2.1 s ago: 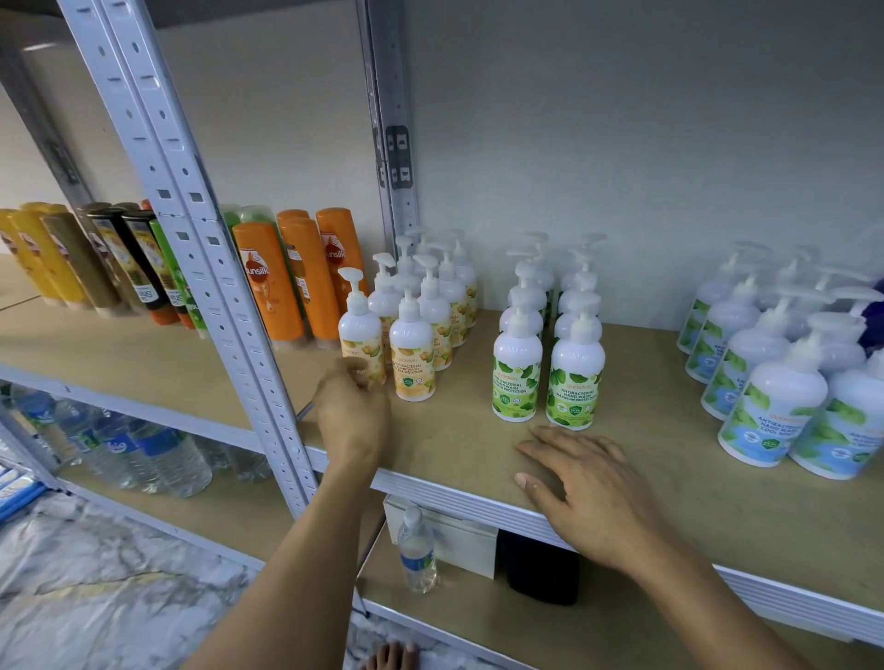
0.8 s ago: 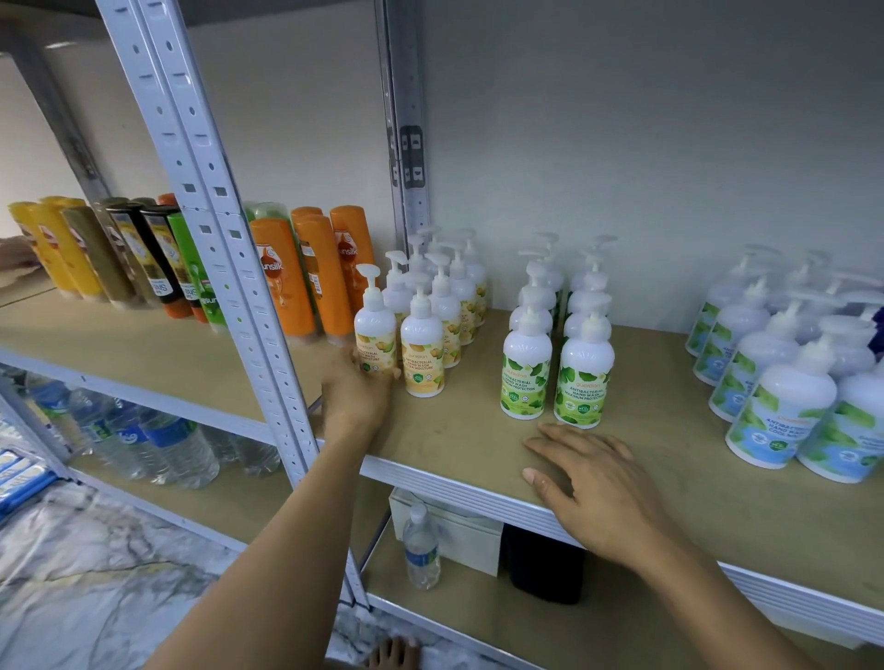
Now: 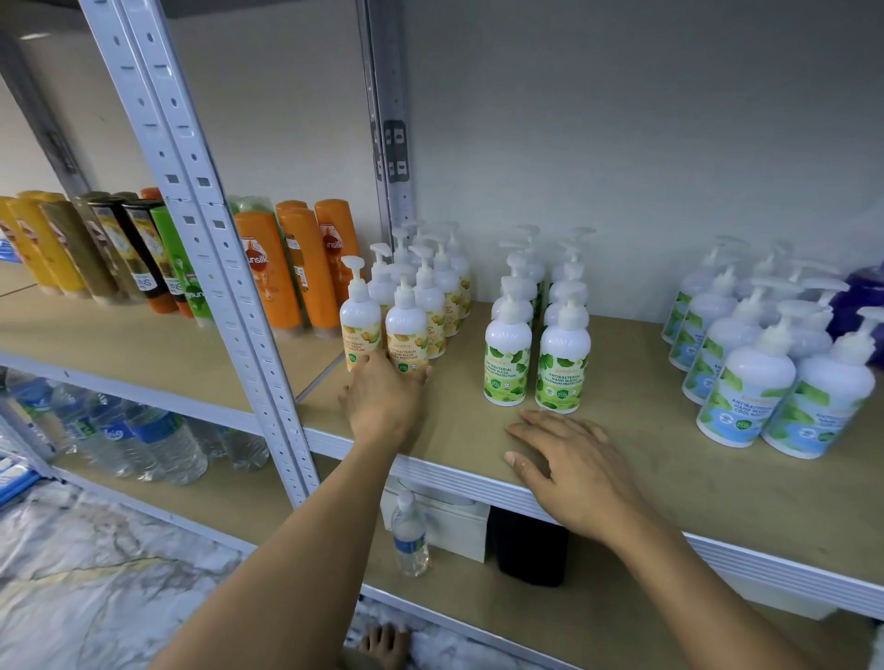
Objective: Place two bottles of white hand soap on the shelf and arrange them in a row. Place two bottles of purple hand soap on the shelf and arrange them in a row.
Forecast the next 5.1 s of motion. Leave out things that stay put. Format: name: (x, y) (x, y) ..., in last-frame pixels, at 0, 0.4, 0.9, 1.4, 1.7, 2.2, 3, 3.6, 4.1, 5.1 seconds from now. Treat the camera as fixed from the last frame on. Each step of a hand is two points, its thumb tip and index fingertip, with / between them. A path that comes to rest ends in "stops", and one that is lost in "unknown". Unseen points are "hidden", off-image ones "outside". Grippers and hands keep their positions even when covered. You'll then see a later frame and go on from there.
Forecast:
left hand: (426, 362)/(399, 365) (424, 386)/(397, 379) (585, 563)/(564, 494) outside outside outside outside outside outside outside
right hand: (516, 452)/(508, 424) (528, 463)/(530, 429) (719, 611)/(729, 527) outside unknown

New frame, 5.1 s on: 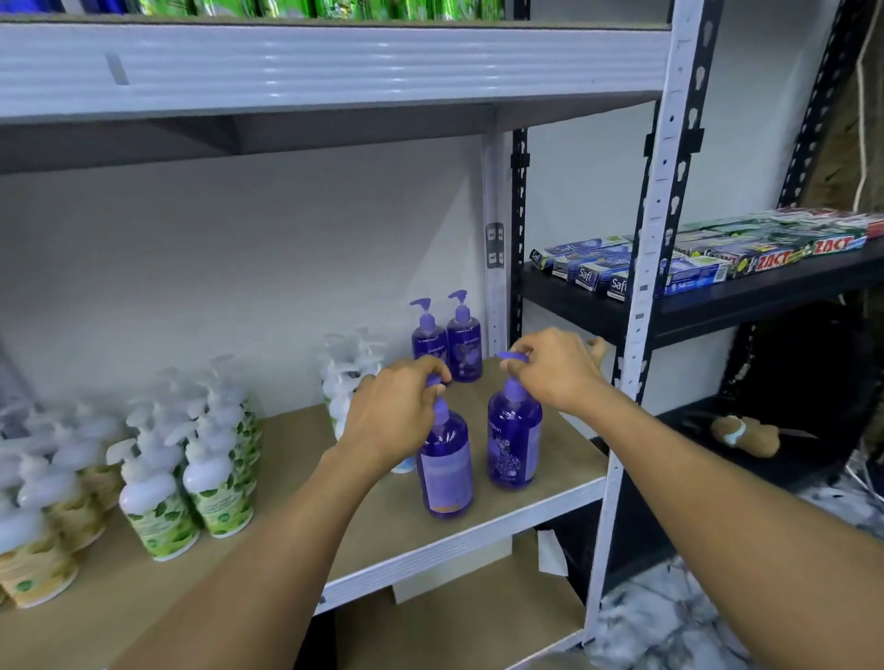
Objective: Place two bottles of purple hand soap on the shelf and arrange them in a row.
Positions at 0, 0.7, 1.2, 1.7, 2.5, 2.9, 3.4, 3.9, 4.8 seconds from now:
purple pump soap bottle: (445, 457) (457, 437) (452, 434) (450, 430) (450, 430) (450, 430) (445, 418) (442, 371) (443, 368)
purple pump soap bottle: (514, 431) (514, 407) (513, 401) (513, 401) (542, 410) (546, 408) stops
left hand: (435, 382)/(445, 379) (441, 383)/(451, 353) (378, 517)/(385, 493) (351, 502)/(335, 473) (350, 502)/(334, 475) (351, 502)/(335, 476) (329, 490)/(327, 471) (328, 465)/(323, 444) (329, 463)/(322, 442)
right hand: (507, 351)/(515, 364) (504, 346)/(508, 339) (461, 455)/(488, 420) (439, 474)/(457, 430) (516, 435)/(558, 399) (514, 449)/(549, 421) (427, 455)/(462, 420) (427, 409)/(452, 374) (434, 402)/(458, 373)

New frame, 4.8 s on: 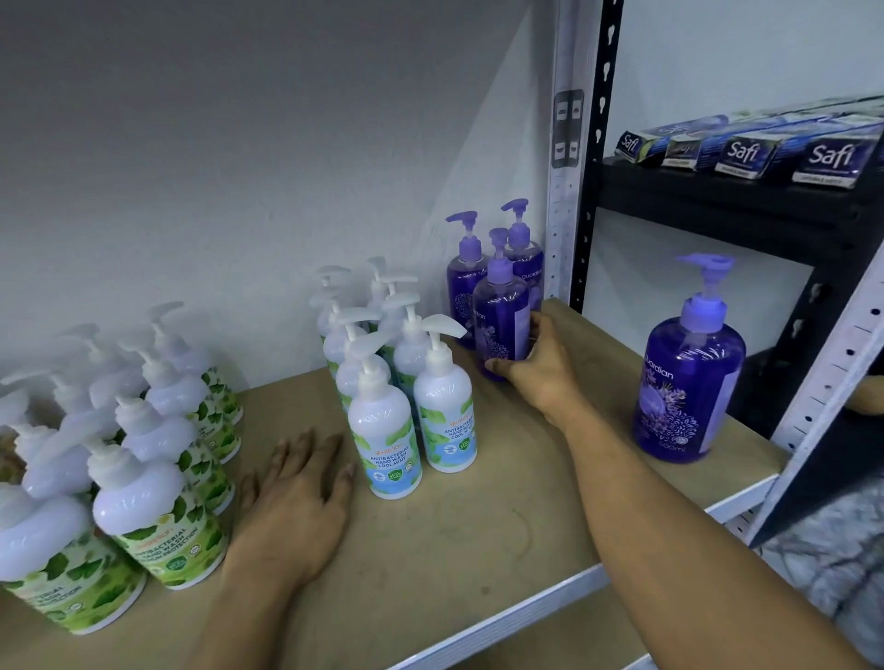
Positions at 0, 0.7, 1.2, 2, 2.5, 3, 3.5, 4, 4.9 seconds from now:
purple pump soap bottle: (688, 377) (688, 377) (688, 377) (688, 377) (688, 377) (688, 377) (683, 375) (601, 326) (562, 300)
left hand: (342, 460)/(329, 425) (342, 460)/(332, 426) (342, 460)/(332, 426) (342, 461)/(332, 426) (342, 460)/(331, 426) (342, 486)/(338, 460) (361, 494)/(344, 455) (352, 479)/(330, 446) (355, 473)/(335, 449)
right hand: (486, 363)/(518, 320) (480, 357)/(526, 317) (473, 357)/(531, 312) (486, 357)/(517, 316) (486, 358)/(517, 315) (534, 437)/(553, 380) (658, 438)/(731, 375) (580, 378)/(616, 327) (545, 345)/(577, 297)

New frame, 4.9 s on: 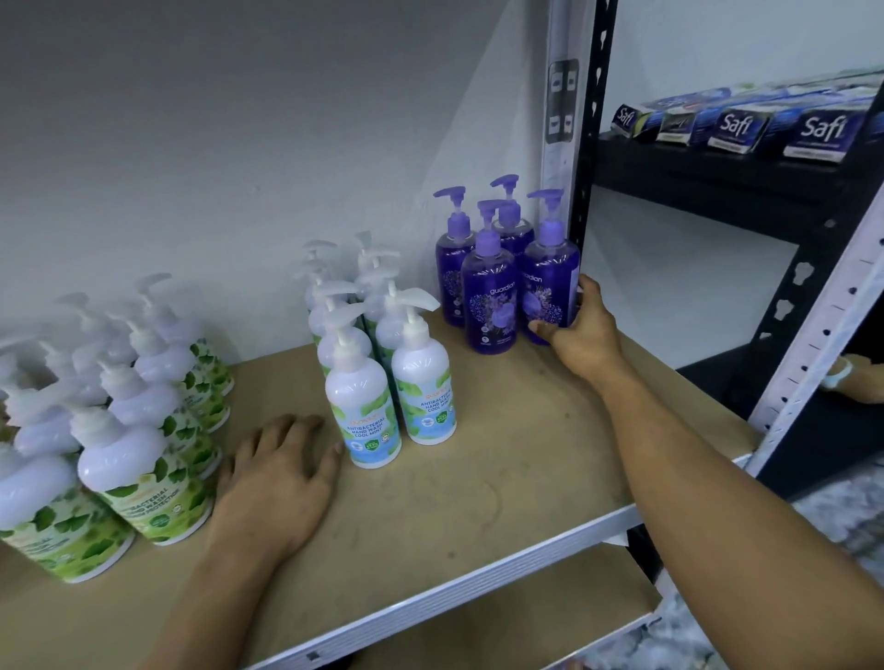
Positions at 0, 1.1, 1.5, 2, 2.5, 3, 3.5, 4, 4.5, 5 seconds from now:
left hand: (335, 443)/(318, 420) (336, 448)/(323, 412) (331, 494)/(336, 488) (491, 525)/(506, 463) (496, 523)/(511, 464) (495, 522)/(507, 464) (495, 519)/(507, 463) (494, 521)/(506, 464) (494, 526)/(501, 462) outside/(572, 551)
right hand: (530, 324)/(565, 276) (538, 338)/(574, 288) (533, 335)/(566, 283) (523, 331)/(572, 278) (537, 328)/(573, 284) (535, 327)/(566, 281) (532, 322)/(559, 279) (530, 322)/(555, 283) (544, 404)/(558, 366) outside

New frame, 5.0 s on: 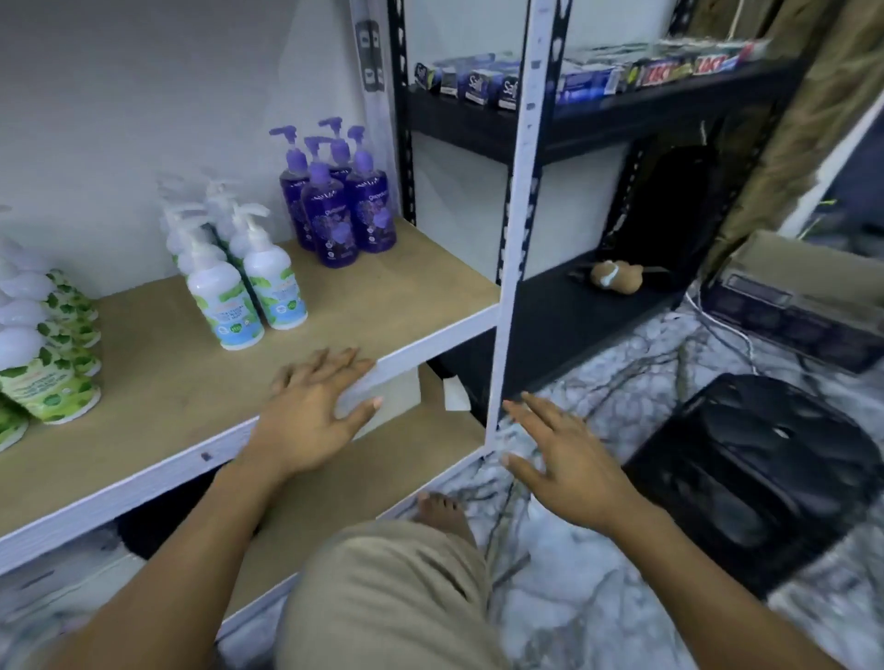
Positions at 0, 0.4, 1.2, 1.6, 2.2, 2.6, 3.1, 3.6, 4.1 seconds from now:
purple pump soap bottle: hidden outside outside outside outside (614, 560) (382, 348) (310, 291) (314, 286)
purple pump soap bottle: hidden outside outside outside outside (719, 582) (486, 320) (379, 264) (374, 264)
left hand: (376, 398)/(375, 360) (625, 560)/(630, 518) outside outside outside (602, 495)/(612, 497) (367, 253)/(384, 254) (283, 209)/(307, 204) (320, 241)/(300, 180)
right hand: (505, 453)/(509, 399) outside/(818, 661) outside outside outside (710, 526)/(695, 503) (483, 233)/(477, 227) (367, 190)/(364, 183) (357, 192)/(359, 171)

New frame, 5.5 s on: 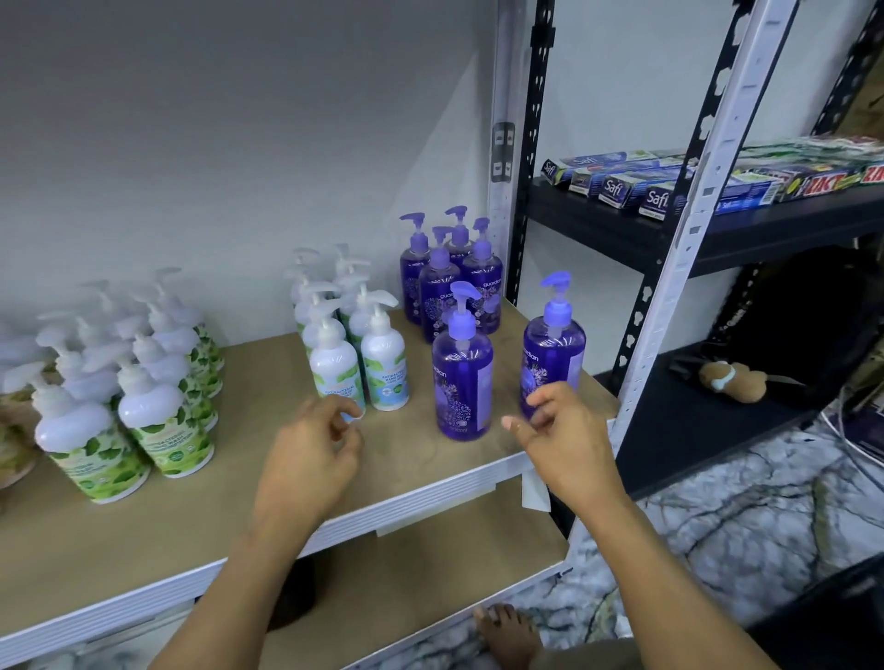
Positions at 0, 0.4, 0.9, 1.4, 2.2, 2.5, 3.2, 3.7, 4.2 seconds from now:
purple pump soap bottle: (463, 374) (461, 372) (468, 341) (469, 337) (467, 316) stops
left hand: (352, 430)/(361, 415) (318, 434)/(301, 400) (318, 416)/(311, 390) (317, 416)/(310, 391) stops
right hand: (504, 423)/(528, 404) (448, 427)/(475, 370) (458, 387)/(478, 346) (463, 397)/(504, 337) (441, 361)/(485, 331) (451, 360)/(487, 326) (444, 362)/(473, 329) (437, 363)/(476, 328) (447, 365)/(478, 323)

